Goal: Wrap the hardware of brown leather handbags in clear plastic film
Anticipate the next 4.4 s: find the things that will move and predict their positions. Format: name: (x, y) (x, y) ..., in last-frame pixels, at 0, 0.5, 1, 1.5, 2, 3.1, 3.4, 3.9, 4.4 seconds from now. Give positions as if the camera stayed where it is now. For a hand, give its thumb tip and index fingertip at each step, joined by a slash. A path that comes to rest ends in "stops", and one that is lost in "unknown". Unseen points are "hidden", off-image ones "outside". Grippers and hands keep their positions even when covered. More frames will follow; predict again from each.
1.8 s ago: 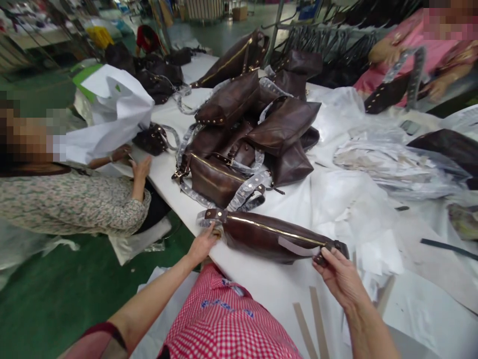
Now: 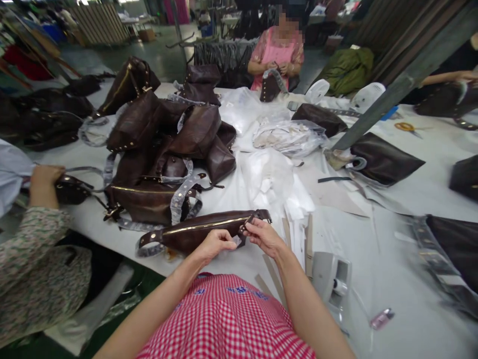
left hand: (237, 246)/(231, 245) (239, 242)/(233, 245) (240, 242)/(236, 246) (241, 241)/(236, 244) (241, 243)/(236, 246) (241, 241)/(238, 243) (244, 238)/(245, 240) (245, 241)/(244, 247) (252, 229)/(248, 233)
right hand: (244, 224)/(245, 224) (245, 225)/(246, 225) (244, 225)/(247, 226) (244, 225)/(247, 226) (245, 228)/(247, 226) (244, 229)/(247, 227) (243, 229)/(243, 227) (247, 219)/(248, 228) (255, 224)/(253, 232)

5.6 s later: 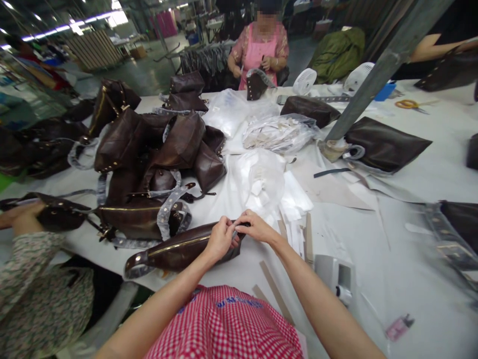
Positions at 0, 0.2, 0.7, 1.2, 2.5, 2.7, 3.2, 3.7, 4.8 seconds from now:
clear plastic film strip: (234, 236) (228, 245) (229, 247) (229, 247) (235, 237) (236, 235) (235, 233) (236, 241) (236, 232)
left hand: (236, 224)/(232, 228) (240, 230)/(230, 229) (240, 236)/(231, 233) (241, 235)/(232, 230) (238, 235)/(232, 239) (241, 238)/(230, 238) (240, 237)/(231, 238) (237, 239)/(234, 244) (237, 234)/(235, 235)
right hand: (235, 229)/(232, 228) (238, 226)/(232, 224) (245, 230)/(241, 232) (243, 228)/(236, 229) (247, 236)/(236, 243) (243, 237)/(237, 242) (239, 237)/(235, 241) (238, 242)/(238, 245) unknown

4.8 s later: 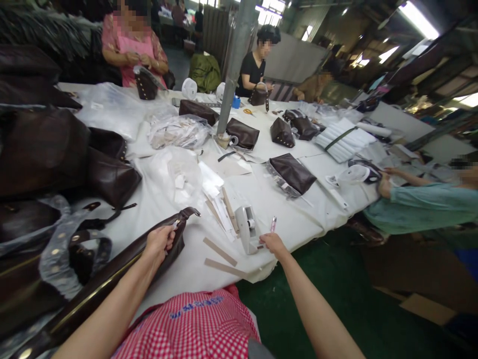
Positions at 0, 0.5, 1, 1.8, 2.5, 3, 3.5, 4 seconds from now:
brown leather handbag: (116, 274) (120, 272) (109, 285) (115, 285) (109, 289) (106, 288) stops
clear plastic film strip: (175, 226) (174, 227) (176, 227) (180, 230) (178, 232) (174, 231) (174, 233) (168, 234)
left hand: (176, 227)/(174, 230) (175, 226)/(175, 228) (175, 228)/(176, 235) (176, 235)/(180, 236) (175, 229)/(169, 236) (174, 228)/(172, 232) (171, 231)/(175, 225) (167, 227)/(163, 227)

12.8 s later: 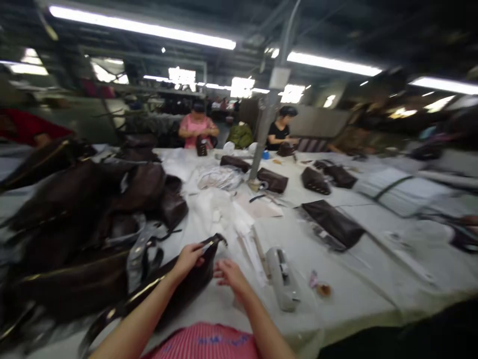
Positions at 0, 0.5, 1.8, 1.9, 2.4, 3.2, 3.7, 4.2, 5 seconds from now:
brown leather handbag: hidden (159, 295) (155, 296) (153, 297) (155, 295) (156, 294) (154, 296) (171, 284) (163, 299)
clear plastic film strip: hidden (204, 259) (203, 260) (203, 261) (200, 266) (203, 263) (214, 265) (211, 261) hidden
right hand: (228, 254)/(227, 255) (206, 254)/(206, 255) (204, 258)/(204, 262) (203, 258)/(204, 262) (203, 261)/(204, 263) (201, 257)/(202, 259) (217, 260)/(217, 265) (223, 232)/(224, 232) (219, 271)/(213, 268)

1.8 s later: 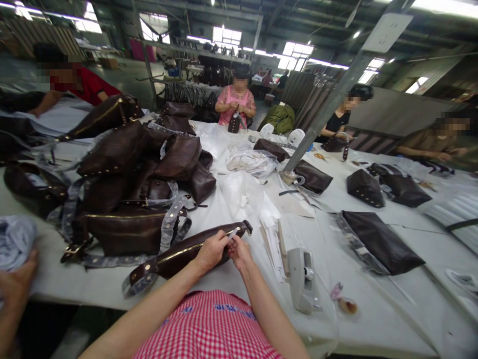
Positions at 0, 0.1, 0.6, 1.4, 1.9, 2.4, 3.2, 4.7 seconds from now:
brown leather handbag: (187, 253) (186, 254) (187, 253) (189, 253) (187, 254) (201, 248) (195, 260) (200, 260)
clear plastic film strip: (231, 236) (230, 237) (227, 240) (231, 239) (239, 243) (237, 238) hidden hidden
left hand: (224, 244)/(229, 248) (223, 244)/(228, 247) (221, 233)/(221, 245) (234, 244)/(228, 249) (212, 243)/(214, 245) (204, 260)/(204, 265) (245, 265)/(243, 267) (254, 272)/(251, 256)
right hand: (232, 234)/(231, 238) (231, 235)/(231, 238) (231, 237)/(231, 238) (231, 233)/(230, 235) (244, 240)/(243, 244) (254, 215)/(254, 216) (248, 252)/(243, 248) (251, 247)/(249, 252)

